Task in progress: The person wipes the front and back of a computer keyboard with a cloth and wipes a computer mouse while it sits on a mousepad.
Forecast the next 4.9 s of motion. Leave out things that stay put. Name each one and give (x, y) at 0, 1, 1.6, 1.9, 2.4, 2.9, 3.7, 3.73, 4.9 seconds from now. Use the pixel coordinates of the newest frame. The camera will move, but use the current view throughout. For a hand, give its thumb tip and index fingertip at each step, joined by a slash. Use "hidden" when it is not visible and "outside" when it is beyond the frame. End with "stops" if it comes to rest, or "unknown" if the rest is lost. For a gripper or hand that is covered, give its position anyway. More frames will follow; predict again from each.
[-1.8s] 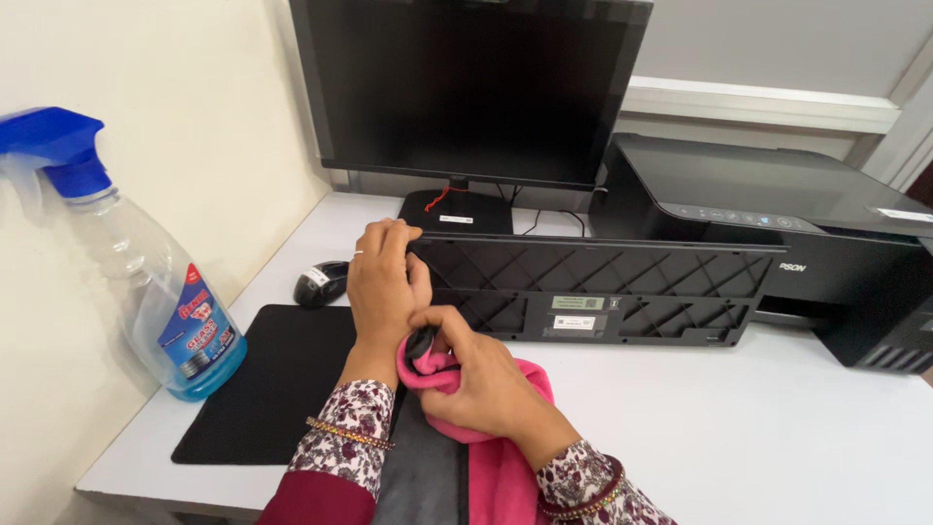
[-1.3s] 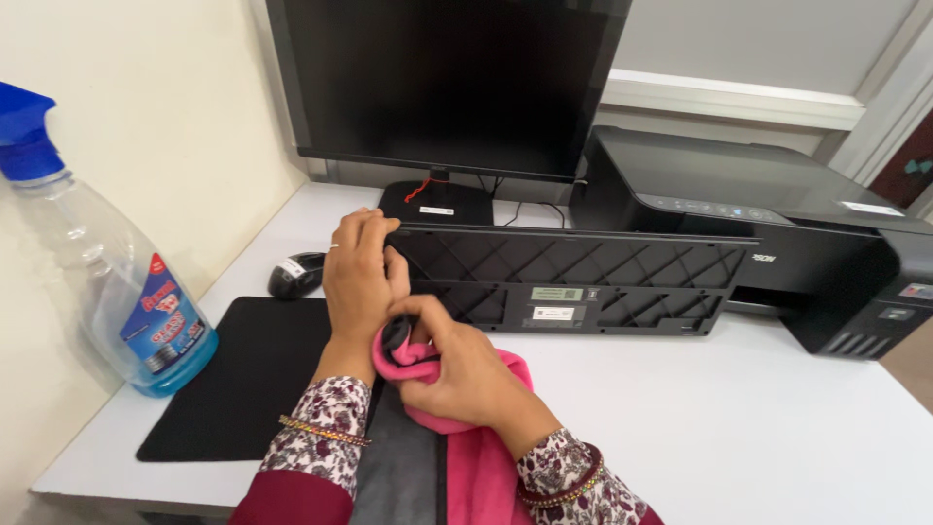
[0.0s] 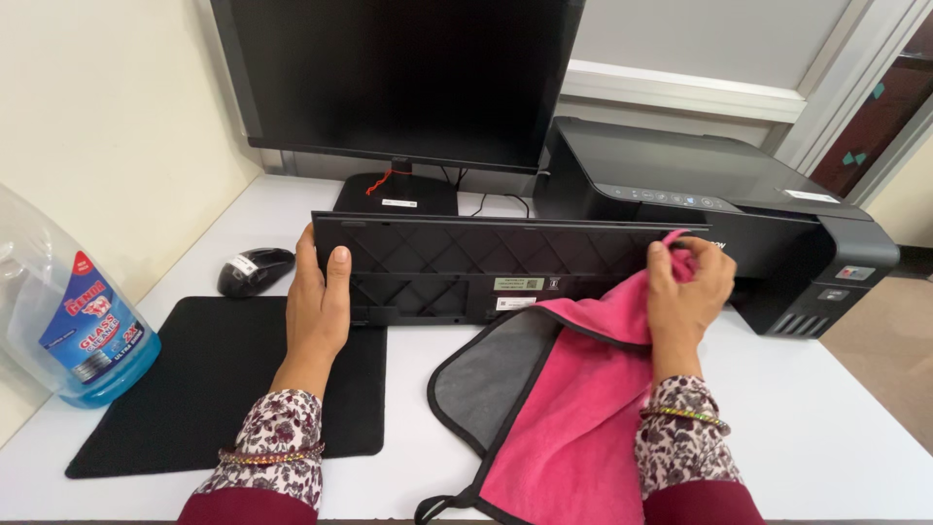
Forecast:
pink and grey cloth: (561, 394) (569, 395) (569, 398) (568, 394) (564, 399) (573, 384) (571, 375) (570, 375) (546, 396)
right hand: (659, 249)/(681, 243) (682, 240)/(695, 241) (677, 237)/(699, 242) (674, 244)/(715, 237) (655, 303)/(677, 322) (678, 251)/(688, 260) (649, 241)/(665, 237) (647, 240)/(664, 234) (530, 317)/(522, 293)

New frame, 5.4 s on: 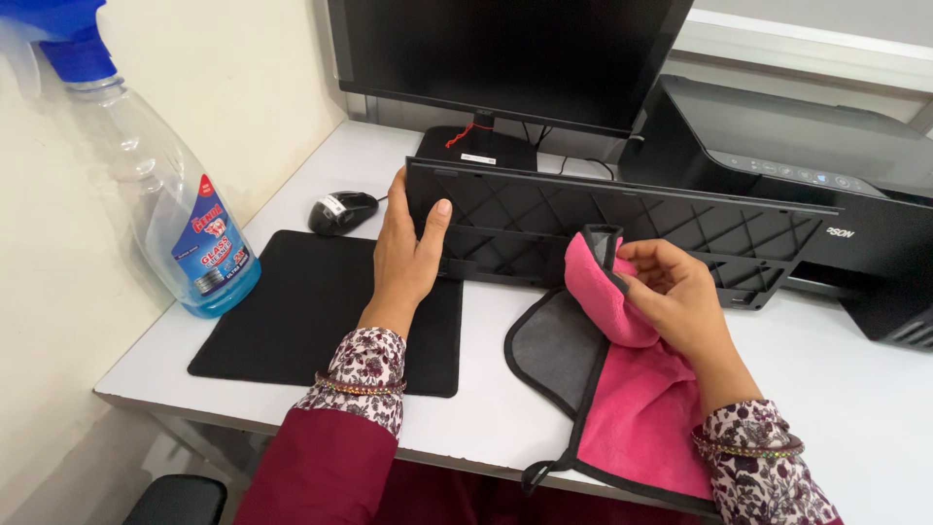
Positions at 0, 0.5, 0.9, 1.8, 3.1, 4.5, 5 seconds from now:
pink and grey cloth: (620, 367) (619, 376) (643, 366) (658, 370) (521, 379) (552, 379) (549, 378)
left hand: (447, 200)/(405, 166) (446, 200)/(406, 167) (423, 194)/(407, 172) (428, 198)/(407, 178) (413, 199)/(411, 179) (421, 201)/(415, 181) (422, 201)/(413, 183)
right hand: (620, 274)/(620, 256) (592, 336)/(614, 277) (655, 293)/(681, 286) (654, 288)/(690, 264) (485, 292)/(467, 281) (538, 291)/(515, 260) (532, 294)/(507, 254)

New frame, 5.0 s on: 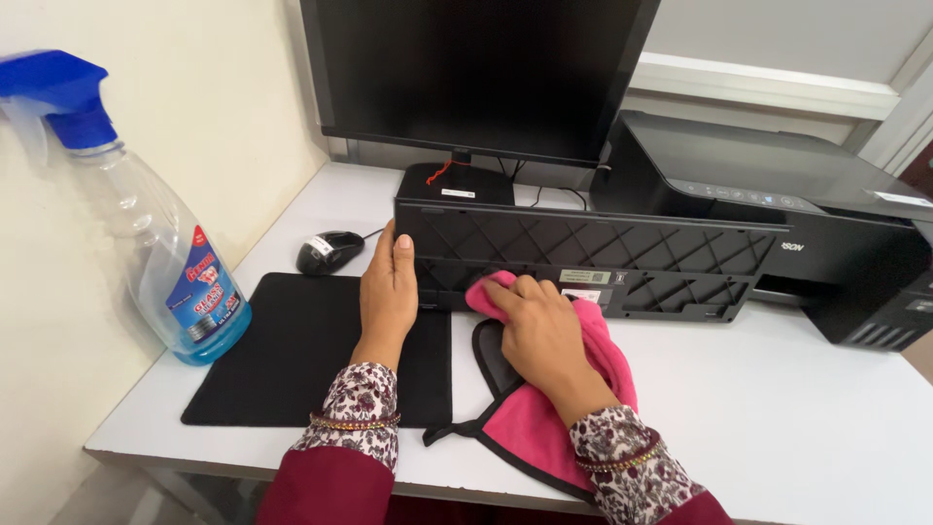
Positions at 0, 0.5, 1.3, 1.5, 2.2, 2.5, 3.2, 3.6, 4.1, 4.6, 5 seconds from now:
pink and grey cloth: (536, 397) (540, 387) (529, 376) (529, 377) (563, 373) (651, 375) (662, 391) (661, 387) (703, 396) (642, 412) (638, 407)
right hand: (515, 316)/(489, 280) (541, 294)/(535, 244) (486, 276)/(499, 248) (500, 273)/(508, 261) (550, 280)/(542, 272) (684, 287)/(686, 278) (671, 310)/(666, 284) (669, 309)/(661, 291) (737, 329)/(740, 307) (620, 335)/(605, 306) (616, 326)/(599, 306)

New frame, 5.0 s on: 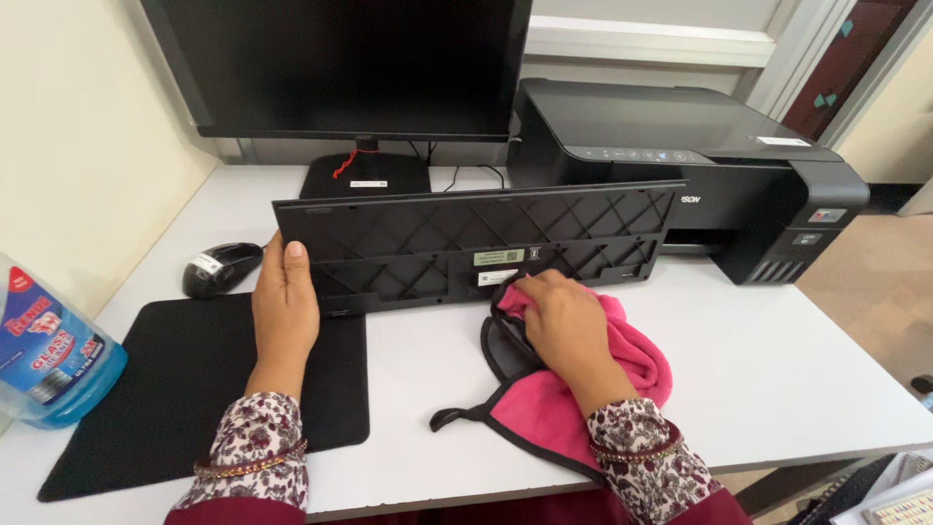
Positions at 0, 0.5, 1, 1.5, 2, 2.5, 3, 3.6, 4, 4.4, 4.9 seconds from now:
black computer keyboard: (490, 245) (487, 245) (486, 243) (494, 249) (509, 266) (517, 285) (520, 309) (506, 315) (531, 364) (523, 383) (547, 380)
pink and grey cloth: (561, 382) (554, 382) (546, 376) (550, 365) (602, 353) (621, 366) (625, 411) (580, 432) (595, 459) (622, 297) (553, 400)
left hand: (294, 241)/(292, 224) (291, 240)/(287, 221) (290, 240)/(286, 221) (257, 244)/(293, 233) (254, 254)/(304, 258) (273, 268)/(284, 250) (258, 269)/(288, 256) (274, 261)/(299, 241) (285, 256)/(307, 244) (292, 260)/(319, 251) (301, 256)/(330, 253)
right hand: (532, 304)/(514, 286) (532, 302)/(514, 269) (523, 297)/(504, 268) (562, 269)/(563, 253) (712, 240)/(701, 226) (716, 269)/(704, 271) (679, 327)/(689, 335) (579, 415)/(612, 340) (625, 481)/(594, 394) (657, 285)/(670, 246) (499, 360)/(540, 290)

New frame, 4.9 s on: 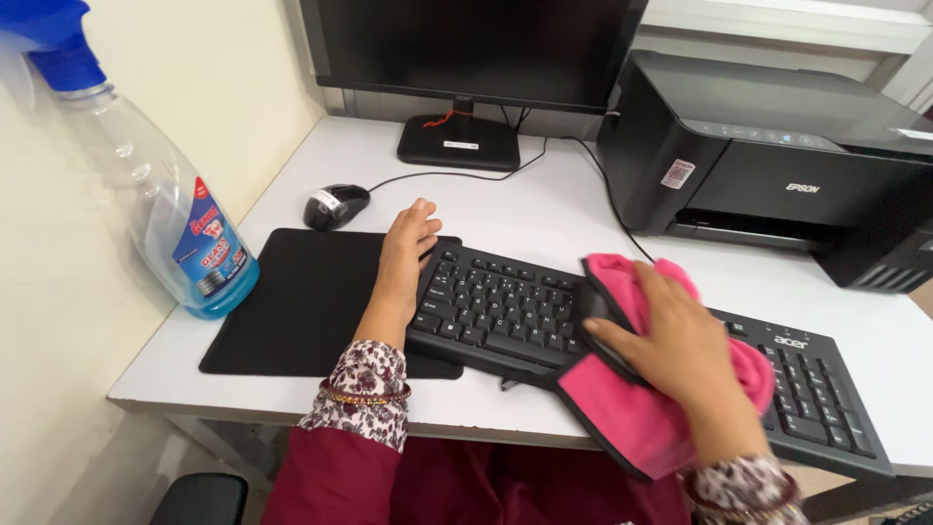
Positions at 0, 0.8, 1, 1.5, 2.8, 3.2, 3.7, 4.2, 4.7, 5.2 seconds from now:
black computer keyboard: (634, 353) (640, 352) (649, 352) (615, 335) (645, 355) (645, 355) (628, 354) (641, 299) (595, 259) (610, 283)
pink and grey cloth: (641, 372) (518, 332) (562, 351) (703, 370) (525, 355) (475, 322) (431, 349) (423, 336) (447, 338) (450, 336)
left hand: (417, 205)/(433, 207) (443, 216)/(447, 219) (452, 220)/(460, 231) (464, 228)/(464, 239) (502, 261)/(489, 243) (383, 230)/(397, 230) (372, 238)/(389, 229) (369, 237)/(404, 198) (351, 229)/(371, 209) (344, 240)/(360, 225)
right hand: (591, 326)/(639, 265) (474, 303)/(492, 242) (530, 321)/(550, 257) (672, 327)/(711, 274) (474, 333)/(526, 230) (594, 295)/(615, 226) (590, 284)/(601, 299) (618, 236)/(620, 250) (566, 278)/(582, 249) (533, 257)/(580, 179)

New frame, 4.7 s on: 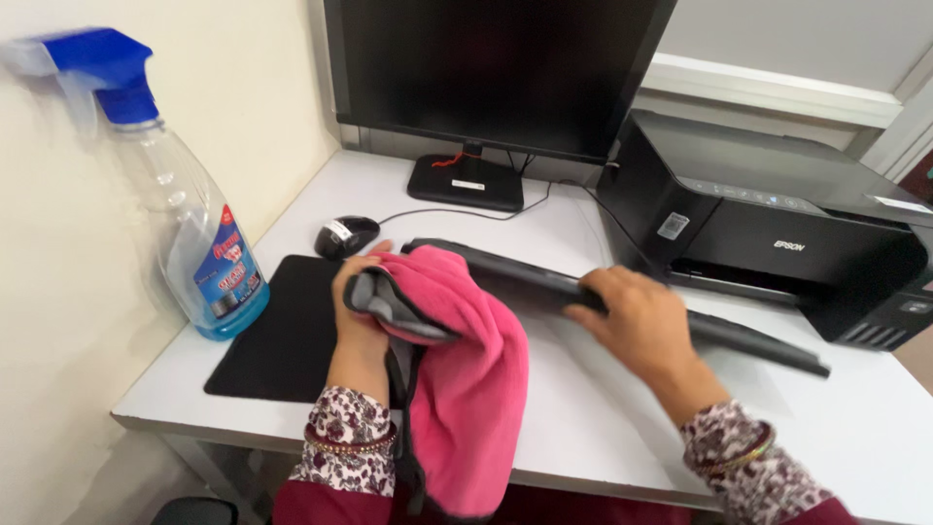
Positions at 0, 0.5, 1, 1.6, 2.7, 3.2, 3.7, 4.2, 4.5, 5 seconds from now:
black computer keyboard: (598, 296) (611, 319) (611, 319) (611, 319) (626, 274) (602, 292) (593, 290) (603, 296) (608, 299) (621, 278)
pink and grey cloth: (452, 365) (455, 363) (456, 362) (459, 364) (460, 376) (459, 369) (466, 372) stops
left hand: (369, 256)/(387, 239) (360, 267)/(376, 253) (361, 269)/(377, 255) (377, 270)/(390, 262) (411, 259)/(421, 258) (409, 242)/(430, 262) (412, 248)/(433, 273) (412, 253)/(432, 278) (410, 258)/(430, 280) (422, 242)/(443, 258)
right hand: (569, 313)/(585, 286) (539, 291)/(585, 222) (498, 302)/(517, 252) (543, 305)/(565, 267) (671, 301)/(681, 283) (684, 274)/(739, 222) (630, 270)/(658, 232) (482, 285)/(504, 250) (452, 271)/(472, 240) (585, 299)/(582, 265)

